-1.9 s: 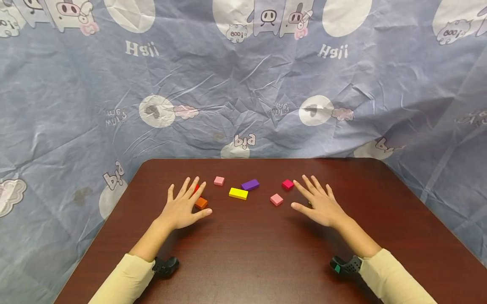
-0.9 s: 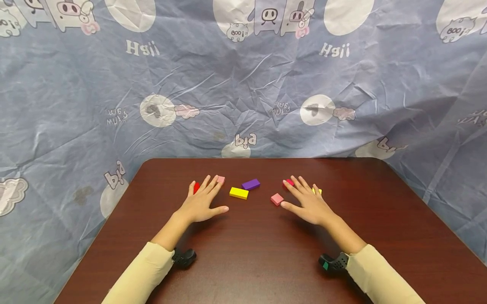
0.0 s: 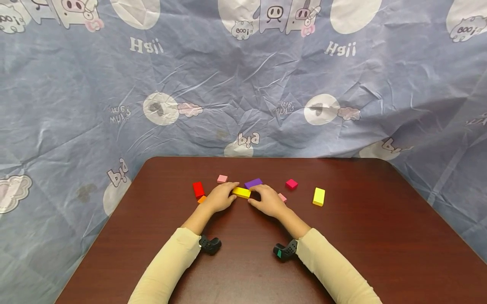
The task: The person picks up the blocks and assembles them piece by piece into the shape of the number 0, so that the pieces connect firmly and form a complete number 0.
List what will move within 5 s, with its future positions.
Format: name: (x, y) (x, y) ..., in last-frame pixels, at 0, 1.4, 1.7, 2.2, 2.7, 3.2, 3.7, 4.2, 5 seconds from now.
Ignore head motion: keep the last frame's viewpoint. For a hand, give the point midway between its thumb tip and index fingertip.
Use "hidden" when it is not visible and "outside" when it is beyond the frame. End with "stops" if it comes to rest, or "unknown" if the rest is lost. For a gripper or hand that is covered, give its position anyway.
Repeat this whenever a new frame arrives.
bright yellow rectangular block: (242, 193) (250, 215) (254, 223) (256, 233) stops
light pink square block: (282, 198) (282, 198) (282, 198) (282, 198) (282, 198) (282, 198) (280, 200) (279, 205) (275, 220)
left hand: (244, 190) (250, 216) (253, 224) (255, 235) stops
right hand: (254, 196) (263, 215) (265, 223) (267, 235) (267, 238) (279, 210) (284, 200) (283, 205) (280, 221)

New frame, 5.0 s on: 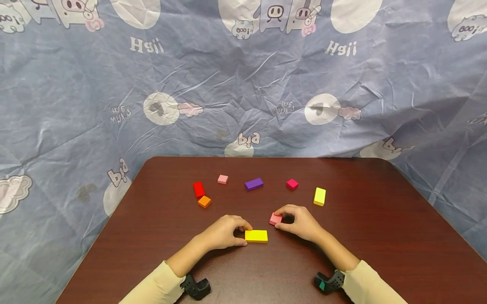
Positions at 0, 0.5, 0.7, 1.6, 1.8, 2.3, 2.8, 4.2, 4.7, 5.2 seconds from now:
orange square block: (205, 202) (205, 202) (205, 202) (205, 202) (205, 202) (205, 202) (205, 201) (238, 222) (238, 225) (238, 227)
left hand: (255, 238) (255, 238) (255, 238) (255, 239) (255, 239) (242, 218) (211, 202) (243, 223) (242, 230) (243, 232)
right hand: (280, 221) (278, 228) (278, 229) (269, 231) (267, 234) stops

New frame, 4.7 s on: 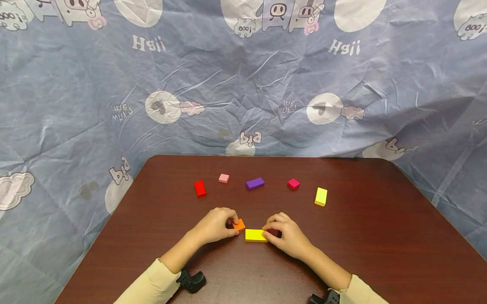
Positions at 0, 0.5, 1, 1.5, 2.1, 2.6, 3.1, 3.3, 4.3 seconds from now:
pale yellow rectangular block: (321, 197) (321, 197) (321, 197) (321, 197) (321, 197) (321, 196) (321, 197) (320, 196) (291, 202)
left hand: (243, 230) (243, 231) (250, 230) (254, 236) stops
right hand: (267, 234) (267, 234) (267, 234) (267, 233) (293, 208) (323, 192) (325, 197) (325, 197) (295, 203)

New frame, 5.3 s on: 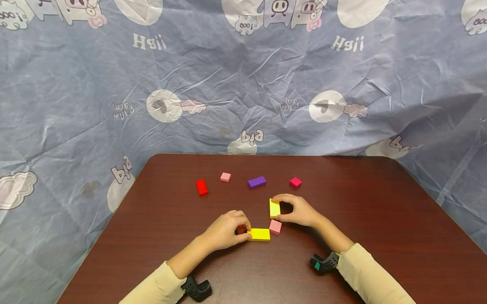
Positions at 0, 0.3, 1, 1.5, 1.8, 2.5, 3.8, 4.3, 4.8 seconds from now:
red rectangular block: (202, 187) (202, 187) (202, 187) (202, 187) (202, 187) (202, 187) (202, 187) (213, 191) (231, 201)
left hand: (256, 235) (256, 234) (256, 235) (255, 235) (256, 235) (255, 234) (208, 189) (219, 193) (238, 202)
right hand: (279, 210) (279, 210) (279, 211) (281, 220) stops

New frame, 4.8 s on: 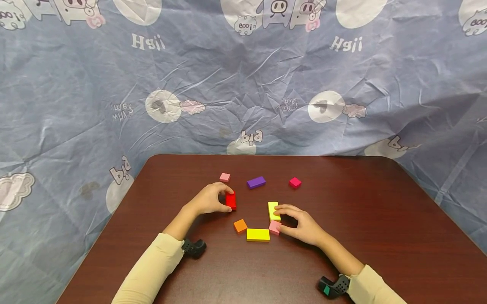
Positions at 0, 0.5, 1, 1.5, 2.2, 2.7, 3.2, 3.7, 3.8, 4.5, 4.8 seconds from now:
red rectangular block: (231, 201) (237, 205) stops
left hand: (237, 203) (244, 208) (244, 210) (245, 210) (248, 212) (249, 223) stops

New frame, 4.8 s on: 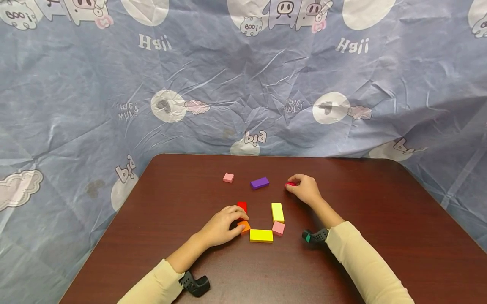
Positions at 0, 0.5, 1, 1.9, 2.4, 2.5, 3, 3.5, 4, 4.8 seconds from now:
magenta square block: (291, 185) (276, 192) (271, 197) stops
light pink square block: (228, 177) (228, 177) (228, 177) (228, 177) (228, 177) (228, 177) (228, 177) (228, 178) (228, 178) (240, 190)
right hand: (293, 184) (279, 192) (273, 195) (281, 196) stops

